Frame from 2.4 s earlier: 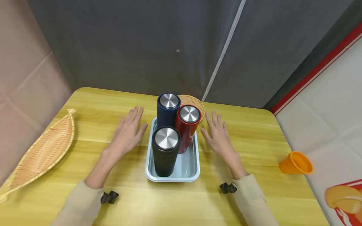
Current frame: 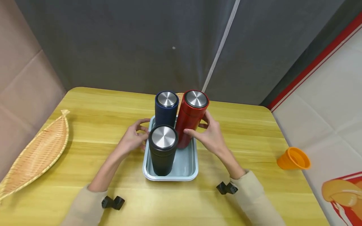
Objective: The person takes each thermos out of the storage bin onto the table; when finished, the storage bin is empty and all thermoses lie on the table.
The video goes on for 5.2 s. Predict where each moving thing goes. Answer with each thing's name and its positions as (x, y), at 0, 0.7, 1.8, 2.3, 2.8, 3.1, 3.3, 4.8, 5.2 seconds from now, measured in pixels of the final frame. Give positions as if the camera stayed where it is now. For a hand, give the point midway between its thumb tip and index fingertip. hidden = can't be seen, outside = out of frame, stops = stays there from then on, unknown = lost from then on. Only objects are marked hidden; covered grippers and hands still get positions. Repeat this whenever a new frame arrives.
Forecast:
red thermos: (189, 118) (211, 100) (214, 112) (212, 112) stops
right hand: (190, 119) (212, 99) (214, 112) (213, 112) (213, 112) (214, 113) (215, 115) (175, 149) (161, 155)

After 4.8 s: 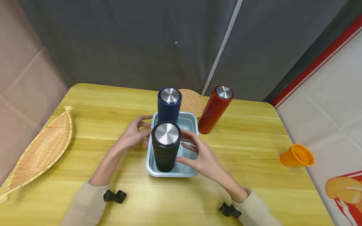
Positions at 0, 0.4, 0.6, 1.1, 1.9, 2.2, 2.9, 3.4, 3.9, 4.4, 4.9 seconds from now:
black thermos: (166, 148) (166, 148) (166, 148) (167, 148) (184, 130) (193, 123) (213, 115) (225, 118) (229, 121) (237, 121) (237, 113)
right hand: (177, 146) (164, 152) (165, 152) (165, 153) (182, 137) (190, 130) (211, 120) (222, 122) (228, 124) (236, 124) (237, 114)

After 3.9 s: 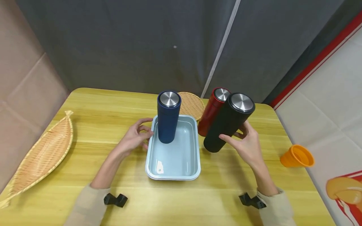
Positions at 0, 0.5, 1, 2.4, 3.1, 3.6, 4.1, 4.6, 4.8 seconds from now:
black thermos: (228, 123) (236, 123) (236, 115) (234, 112) stops
right hand: (227, 126) (235, 126) (236, 116) (234, 117) (237, 132) (215, 136) (188, 125) (173, 113) (169, 115)

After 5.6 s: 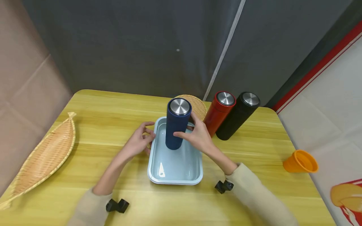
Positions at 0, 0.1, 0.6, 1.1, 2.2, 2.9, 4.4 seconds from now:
navy blue thermos: (177, 124) (179, 123) (186, 124) (191, 122) (230, 120) (247, 126) (258, 119)
right hand: (178, 121) (180, 121) (186, 123) (193, 122) (233, 120) (251, 124) (262, 116)

